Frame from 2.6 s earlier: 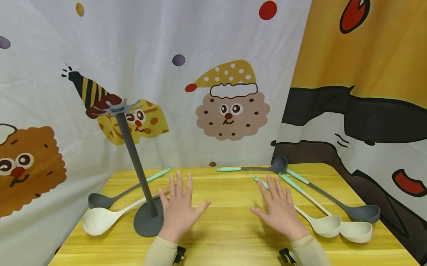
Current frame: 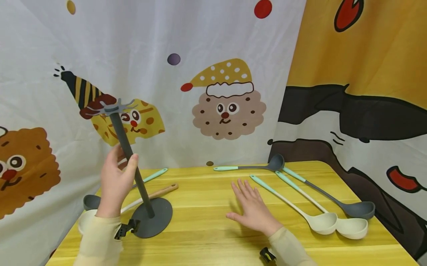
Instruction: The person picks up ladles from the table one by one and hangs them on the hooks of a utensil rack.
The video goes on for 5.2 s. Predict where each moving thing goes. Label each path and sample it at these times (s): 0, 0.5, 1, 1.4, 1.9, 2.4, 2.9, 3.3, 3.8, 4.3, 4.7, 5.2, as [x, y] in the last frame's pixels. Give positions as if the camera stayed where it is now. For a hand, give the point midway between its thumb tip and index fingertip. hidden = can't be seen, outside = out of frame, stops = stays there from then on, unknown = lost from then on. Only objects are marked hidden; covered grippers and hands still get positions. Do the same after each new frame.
grey utensil rack: [135, 169] [135, 169] [137, 169] [156, 166] [186, 164] [207, 161] [218, 160] [225, 160] [229, 162] stops
left hand: [131, 148] [132, 151] [136, 152] [154, 148] [188, 144] [212, 143] [225, 142] [231, 143] [236, 146] stops
right hand: [230, 199] [232, 195] [234, 194] [238, 189] [244, 182] [246, 178] [248, 175] unknown

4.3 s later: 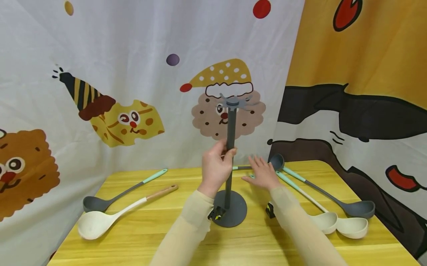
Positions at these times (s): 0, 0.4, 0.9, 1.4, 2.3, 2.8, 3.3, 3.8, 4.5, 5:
grey ladle with mint handle: [250, 168] [250, 168] [250, 168] [250, 168] [250, 167] [249, 169] [249, 170] [250, 163] [249, 151] [251, 144]
right hand: [247, 167] [247, 167] [246, 167] [247, 170] [246, 171] [246, 170] [247, 170] [247, 165] [249, 153] [252, 145]

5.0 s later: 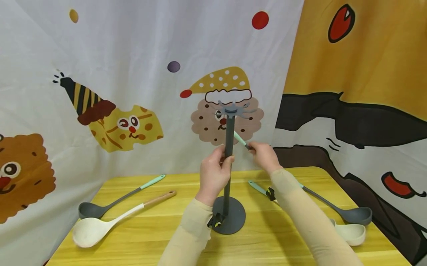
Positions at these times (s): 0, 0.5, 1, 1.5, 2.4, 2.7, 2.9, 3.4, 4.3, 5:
grey ladle with mint handle: [250, 149] [255, 143] [259, 139] [257, 138] [249, 140] [248, 142] [248, 142] [247, 144] [243, 149] [240, 150]
right hand: [250, 150] [255, 143] [259, 140] [256, 139] [248, 144] [247, 145] [246, 145] [245, 147] [242, 152] [240, 157]

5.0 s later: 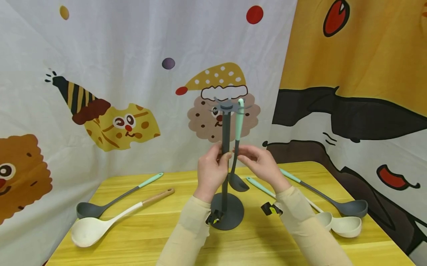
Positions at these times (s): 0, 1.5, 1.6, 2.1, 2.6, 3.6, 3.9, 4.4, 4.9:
cream ladle with mint handle: [271, 194] [271, 194] [271, 194] [271, 194] [271, 194] [271, 194] [271, 194] [271, 194] [281, 204]
right hand: [237, 154] [250, 178] [251, 180] [254, 182] unknown

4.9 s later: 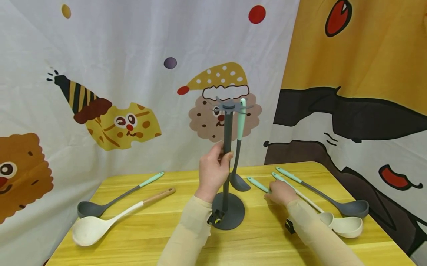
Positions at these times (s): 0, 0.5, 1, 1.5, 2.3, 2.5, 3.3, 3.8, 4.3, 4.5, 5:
cream ladle with mint handle: [286, 204] [286, 203] [286, 203] [283, 197] [279, 188] [279, 186] [275, 180] [272, 174] [270, 165] [269, 162] [266, 156]
right hand: [270, 197] [274, 196] [274, 196] [271, 187] [272, 177] [272, 174] [273, 168] [272, 163] [271, 156] [271, 153] [268, 147]

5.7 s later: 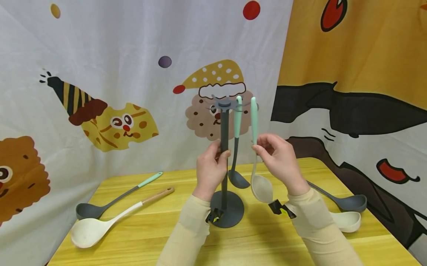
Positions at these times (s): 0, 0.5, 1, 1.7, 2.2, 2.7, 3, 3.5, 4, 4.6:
cream ladle with mint handle: [255, 154] [252, 154] [245, 157] [243, 158] stops
right hand: [256, 146] [252, 147] [246, 148] [244, 150] [244, 147] [251, 148] [253, 152] [254, 159] [259, 170] [264, 178]

